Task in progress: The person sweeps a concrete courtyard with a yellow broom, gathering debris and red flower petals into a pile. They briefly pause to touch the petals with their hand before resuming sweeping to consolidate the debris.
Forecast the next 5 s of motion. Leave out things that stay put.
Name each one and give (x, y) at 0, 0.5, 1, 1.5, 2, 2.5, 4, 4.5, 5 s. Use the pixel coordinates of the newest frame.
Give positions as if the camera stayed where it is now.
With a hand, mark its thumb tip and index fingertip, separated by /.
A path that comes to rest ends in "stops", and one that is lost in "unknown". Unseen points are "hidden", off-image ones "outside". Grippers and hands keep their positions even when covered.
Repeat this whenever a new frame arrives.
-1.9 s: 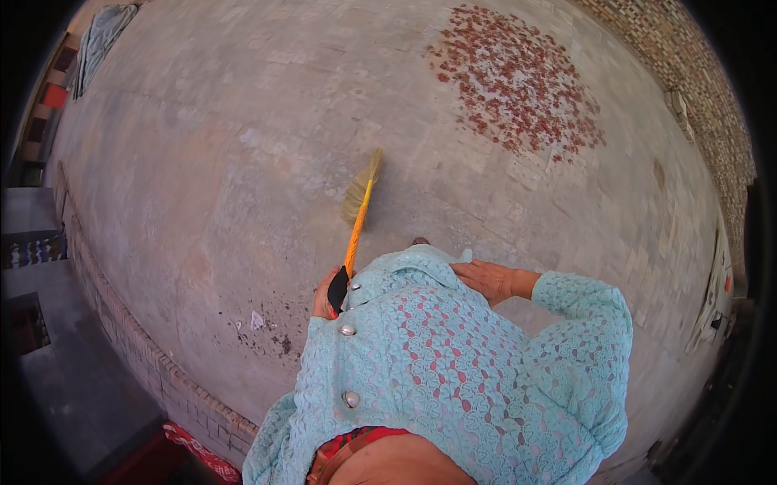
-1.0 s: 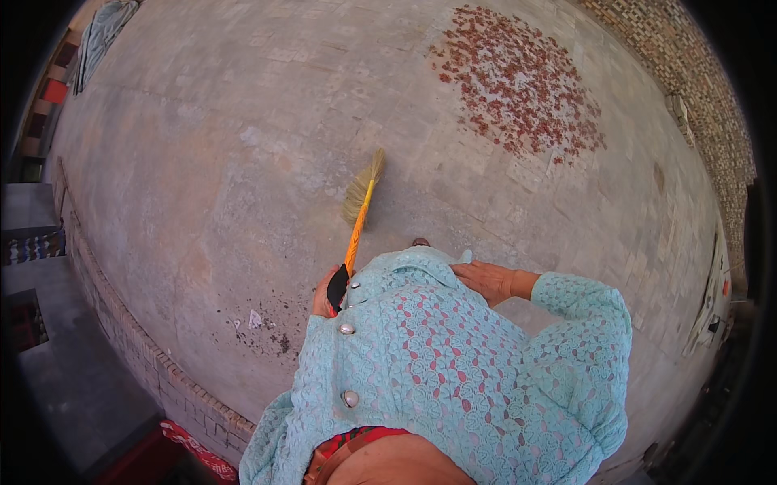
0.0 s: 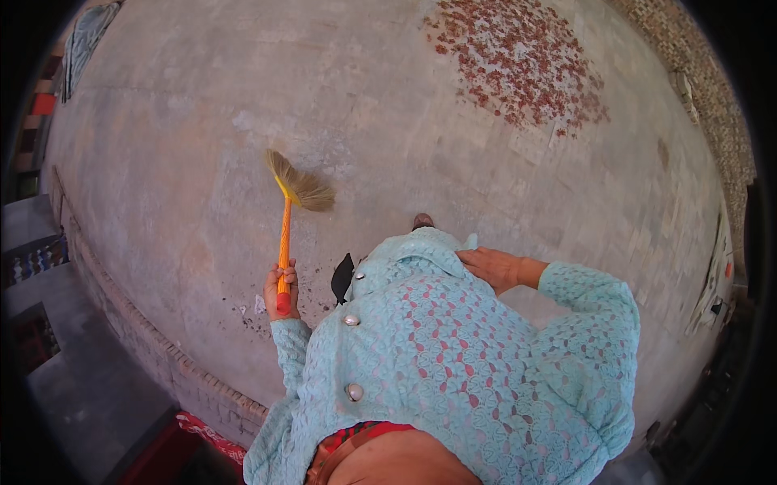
yellow broom with orange handle: (287, 222) (282, 216) (343, 179) (248, 207) (290, 133) (277, 106) (351, 34) (392, 39) (411, 61)
left hand: (281, 271)/(280, 262) (290, 273)/(290, 261) (322, 220)/(324, 213) (262, 249)/(260, 241) (287, 202)/(287, 183) (272, 157)/(269, 144) (369, 47)/(363, 48) (436, 62)/(435, 63) (458, 90)/(456, 93)
right hand: (487, 302)/(453, 265) (488, 307)/(457, 270) (488, 305)/(463, 265) (490, 288)/(462, 261) (501, 243)/(502, 224) (493, 213)/(492, 206) (571, 190)/(567, 193) (565, 165)/(564, 169) (541, 96)/(541, 98)

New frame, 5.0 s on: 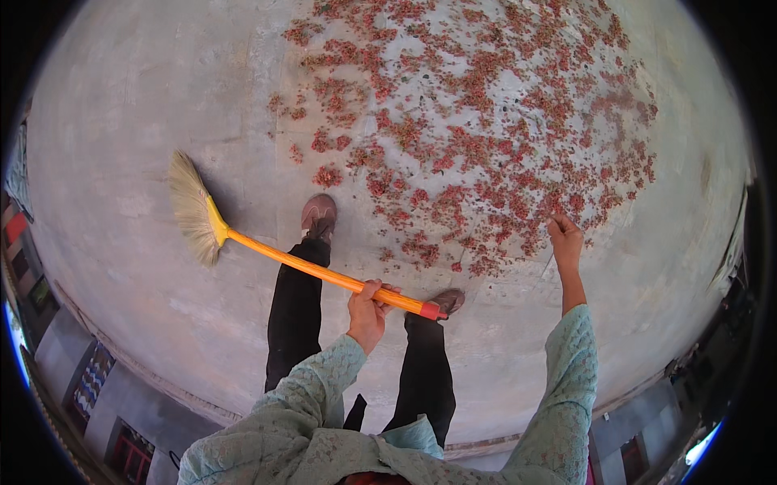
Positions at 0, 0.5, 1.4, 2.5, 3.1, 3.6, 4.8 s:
yellow broom with orange handle: (285, 258) (285, 249) (290, 232) (292, 223) (291, 221) (288, 222) (277, 222)
left hand: (377, 283)/(377, 284) (371, 284)/(372, 286) (372, 267)/(373, 266) (374, 256)/(375, 256) (375, 254)/(377, 253) (375, 252)/(377, 253) (374, 248)/(374, 254)
right hand: (550, 222)/(550, 222) (476, 97)/(476, 79) (485, 89)/(483, 68) (491, 96)/(497, 85) (499, 87)/(501, 83) (484, 86)/(487, 82) (381, 80)/(385, 73)

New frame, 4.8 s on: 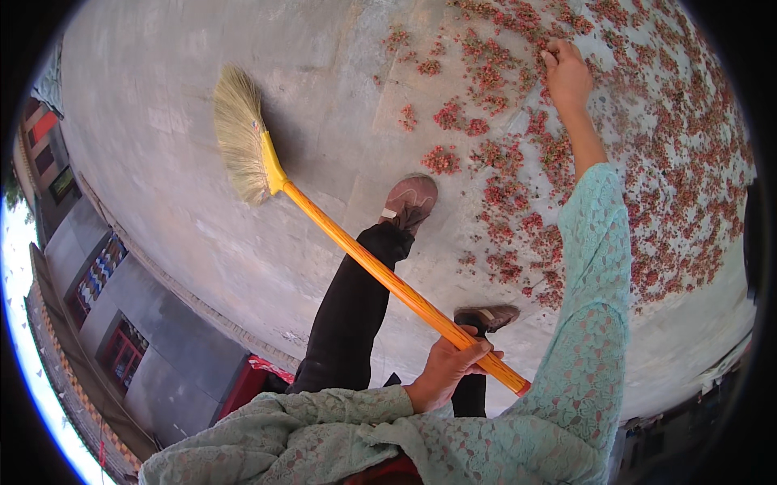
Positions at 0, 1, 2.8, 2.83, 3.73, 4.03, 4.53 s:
yellow broom with orange handle: (348, 244) (339, 239) (335, 232) stops
small red berry cluster: (450, 116) (450, 116) (450, 116) (450, 116) (439, 112) (435, 123) (434, 128)
right hand: (546, 53)/(554, 44) (534, 94)/(539, 75) (459, 154)/(464, 149) (463, 159)/(468, 155) (450, 132)/(453, 123) (445, 128)/(453, 121) (440, 134)/(447, 129)

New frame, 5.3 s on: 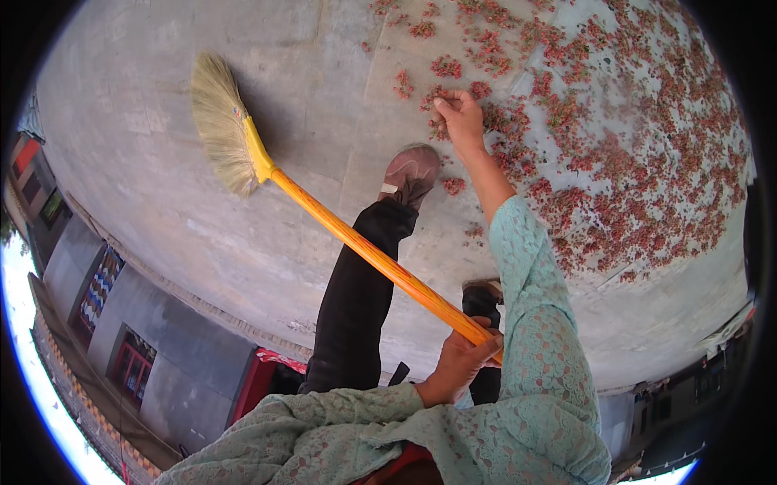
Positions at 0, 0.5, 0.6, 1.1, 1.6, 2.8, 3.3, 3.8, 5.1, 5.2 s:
yellow broom with orange handle: (334, 223) (333, 223) (337, 228) (349, 229) (355, 232) (350, 228) (363, 231) (377, 238) (419, 252) (422, 255)
left hand: (500, 338)/(490, 325) (498, 337)/(488, 325) (497, 338)/(488, 326) (494, 335)/(484, 324) (496, 332)/(487, 321) (493, 332)/(483, 321) (492, 331)/(484, 320) (491, 327)/(485, 316) stops
right hand: (438, 101)/(445, 99) (488, 140)/(493, 132) (499, 165)/(502, 159) (511, 171)/(516, 166) (506, 180)/(513, 177) (463, 189)/(466, 173) (494, 166)/(494, 156) (598, 159)/(610, 151) (612, 151)/(618, 144) (616, 165)/(630, 159)

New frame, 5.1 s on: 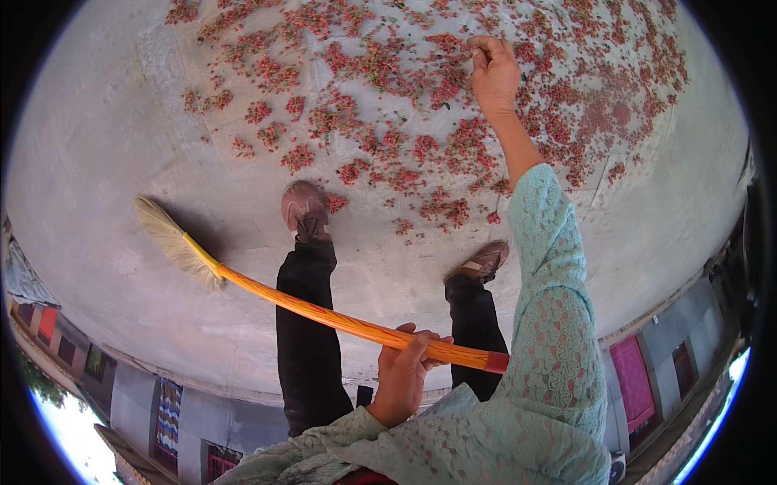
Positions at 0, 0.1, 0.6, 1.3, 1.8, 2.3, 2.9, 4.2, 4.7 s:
yellow broom with orange handle: (291, 303) (294, 304) (302, 301) (294, 299) (296, 296) (291, 297) (282, 301) (194, 442) (207, 461)
left hand: (420, 338)/(420, 327) (419, 337)/(420, 326) (422, 333)/(422, 323) (421, 334)/(421, 322) (422, 333)/(421, 322) (421, 331)/(422, 325) (430, 322)/(432, 321) (276, 465)/(282, 461) (257, 467)/(262, 464)
right hand: (476, 55)/(474, 42) (493, 67)/(503, 47) (561, 133)/(562, 128) (467, 136)/(467, 123) (448, 149)/(435, 133) (436, 148)/(429, 141) (492, 243)/(486, 219) (512, 473)/(511, 456) (509, 463)/(507, 449)

